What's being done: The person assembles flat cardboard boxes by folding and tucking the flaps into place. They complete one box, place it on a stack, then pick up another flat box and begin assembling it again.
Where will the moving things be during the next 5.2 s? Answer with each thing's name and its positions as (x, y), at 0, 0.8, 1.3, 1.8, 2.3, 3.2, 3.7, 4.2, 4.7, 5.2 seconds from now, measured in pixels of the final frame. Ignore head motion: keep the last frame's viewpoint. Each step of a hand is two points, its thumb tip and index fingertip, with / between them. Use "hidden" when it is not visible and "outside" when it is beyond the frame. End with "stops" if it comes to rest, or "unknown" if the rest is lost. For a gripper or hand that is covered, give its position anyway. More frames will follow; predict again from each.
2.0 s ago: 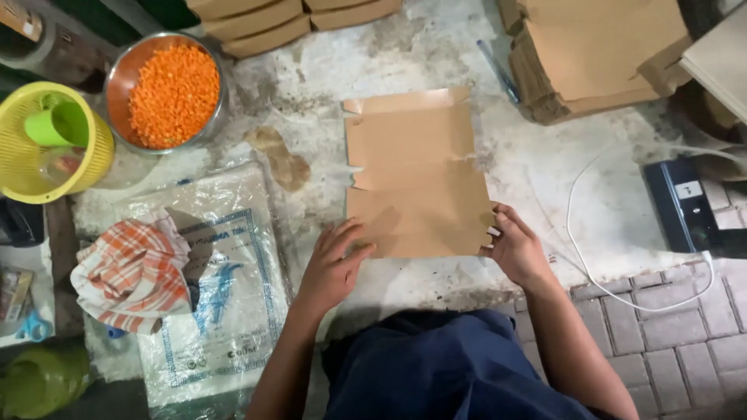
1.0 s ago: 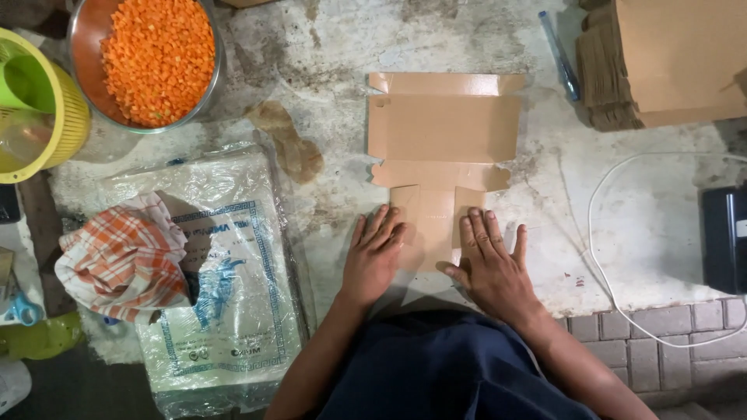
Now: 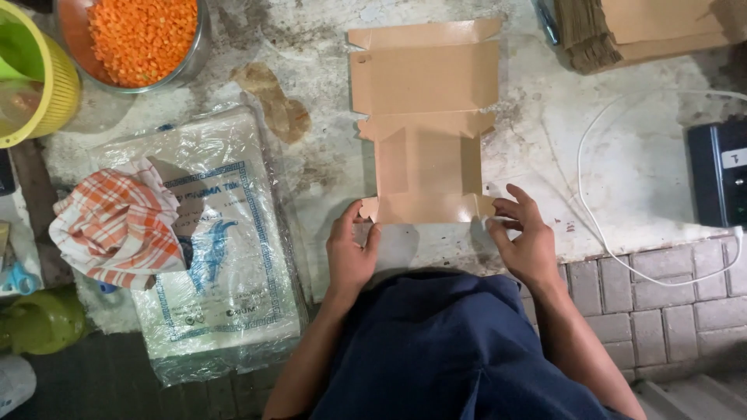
brown cardboard folding box: (426, 124) (427, 130) (428, 119) (435, 113) (421, 128) (424, 139) (423, 138) (417, 137) (416, 127) (431, 119)
left hand: (375, 226)/(358, 203) (388, 232)/(388, 222) (480, 193)/(463, 187) (461, 185)/(460, 185) (449, 206)/(445, 212) (482, 226)/(471, 236) (473, 226)/(466, 226) (472, 221)/(474, 218) (465, 212)/(455, 211) (492, 229)/(484, 206)
right hand: (491, 225)/(511, 186) (466, 247)/(471, 213) (488, 218)/(485, 203) (475, 220)/(485, 197) (469, 236)/(478, 222) (489, 216)/(507, 221) (500, 214)/(502, 213) (487, 214)/(492, 214) (482, 234)/(482, 198) (474, 215)/(481, 198)

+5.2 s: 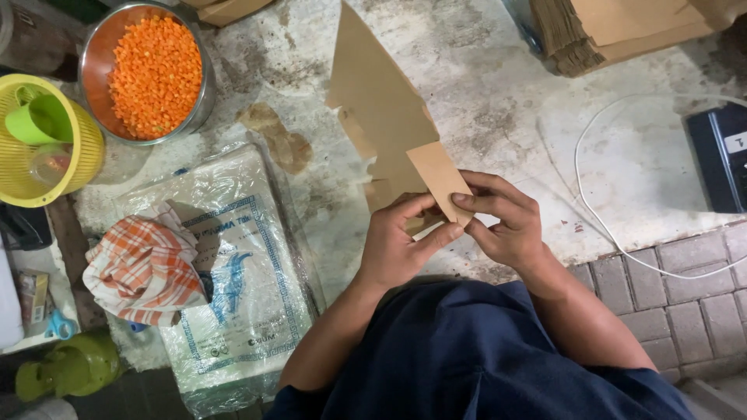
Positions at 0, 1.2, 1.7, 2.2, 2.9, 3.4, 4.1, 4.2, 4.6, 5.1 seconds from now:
brown cardboard folding box: (393, 131) (410, 132) (390, 146) (367, 205) (371, 215) (375, 213) (374, 208) (372, 202) (391, 175) (397, 168)
left hand: (460, 227)/(452, 206) (410, 232)/(414, 204) (423, 218)/(427, 217) (434, 214)/(436, 205) (447, 214)/(448, 219) (452, 218)/(447, 217) (453, 219)/(448, 216) (443, 211)/(438, 209) (414, 199)/(409, 198) (414, 199)/(404, 199)
right hand: (448, 216)/(451, 198) (513, 203)/(523, 179) (458, 220)/(459, 215) (462, 220)/(467, 204) (457, 223)/(453, 215) (462, 219)/(466, 208) (461, 216)/(460, 205) (453, 222)/(464, 190) (444, 241)/(446, 202) (454, 211)/(460, 205)

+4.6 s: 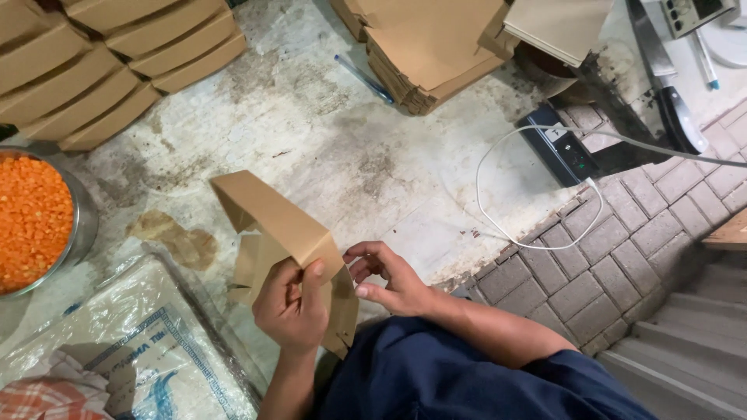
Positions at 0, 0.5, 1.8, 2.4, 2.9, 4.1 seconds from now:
brown cardboard folding box: (289, 247) (296, 239) (307, 240) (304, 233) (293, 237) (280, 251)
left hand: (313, 264)/(311, 263) (319, 261)/(311, 264) (345, 263)/(343, 268) (347, 261)/(341, 255) (345, 258)/(337, 250) (334, 247)/(320, 227)
right hand: (359, 290)/(351, 253) (358, 260)/(361, 253) (362, 254)/(374, 252) (360, 260)/(368, 253) (360, 262)/(364, 255) (364, 282)/(361, 228)

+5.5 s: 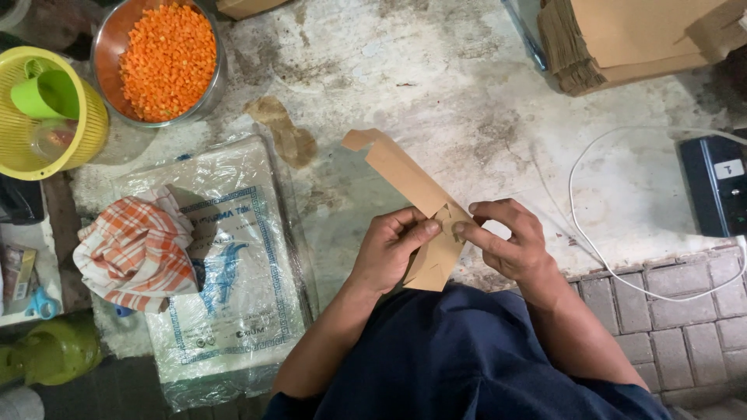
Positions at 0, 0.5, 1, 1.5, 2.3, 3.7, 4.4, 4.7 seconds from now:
brown cardboard folding box: (414, 210) (416, 209) (414, 204) (423, 209) (438, 210) (432, 220) (386, 200) (388, 191)
left hand: (438, 224)/(438, 232) (450, 223)/(439, 239) (442, 225)/(433, 228) (458, 230)/(454, 234) (340, 203)/(352, 195) (381, 183)/(382, 195) (460, 222)/(433, 224) (426, 209)/(425, 213)
right hand: (483, 225)/(459, 231) (487, 233)/(463, 239) (464, 242)/(452, 234) (450, 251)/(464, 195) (487, 203)/(496, 167) (475, 203)/(491, 181) (449, 222)/(458, 216) (459, 217)/(463, 208)

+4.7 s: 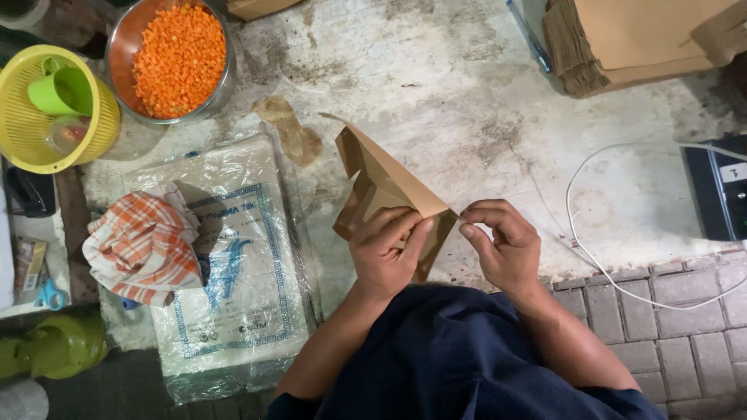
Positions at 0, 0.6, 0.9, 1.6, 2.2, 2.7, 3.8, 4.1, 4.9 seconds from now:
brown cardboard folding box: (391, 198) (384, 211) (382, 213) (383, 228) (385, 213) (386, 208) (458, 208) (458, 206) (467, 203)
left hand: (428, 217)/(427, 221) (447, 220)/(447, 220) (450, 223)/(453, 218) (446, 238)/(451, 235) (434, 231)/(439, 238) (433, 230)/(449, 220) (430, 238)/(451, 213) (440, 242)/(446, 234) (442, 242)/(440, 236)
right hand: (461, 225)/(465, 216) (455, 226)/(459, 222) (455, 228)/(459, 224) (452, 239)/(457, 228) (445, 238)/(459, 224) (453, 224)/(458, 213) (445, 255)/(450, 226) (458, 240)/(466, 224) (463, 243)/(462, 243)

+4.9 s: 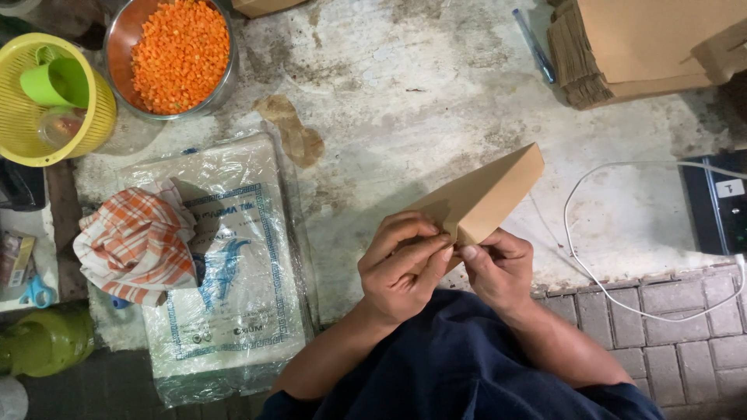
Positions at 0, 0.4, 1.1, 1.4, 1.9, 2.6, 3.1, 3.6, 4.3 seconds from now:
brown cardboard folding box: (473, 204) (468, 204) (456, 202) (461, 206) (456, 201) (384, 182) (421, 193) (415, 196) (426, 187)
left hand: (449, 242)/(448, 236) (453, 246)/(452, 243) (447, 244)/(449, 241) (450, 246)/(452, 242) (447, 237)/(460, 235) (323, 215)/(307, 188) (387, 239)/(383, 209) (381, 239)/(372, 211) (407, 249)/(402, 221)
right hand: (466, 244)/(465, 244) (447, 252)/(462, 250) (454, 242)/(447, 234) (448, 240)/(444, 234) (457, 237)/(448, 221) (473, 233)/(490, 210) (440, 232)/(459, 195) (429, 265)/(431, 214) (429, 242)/(429, 201)

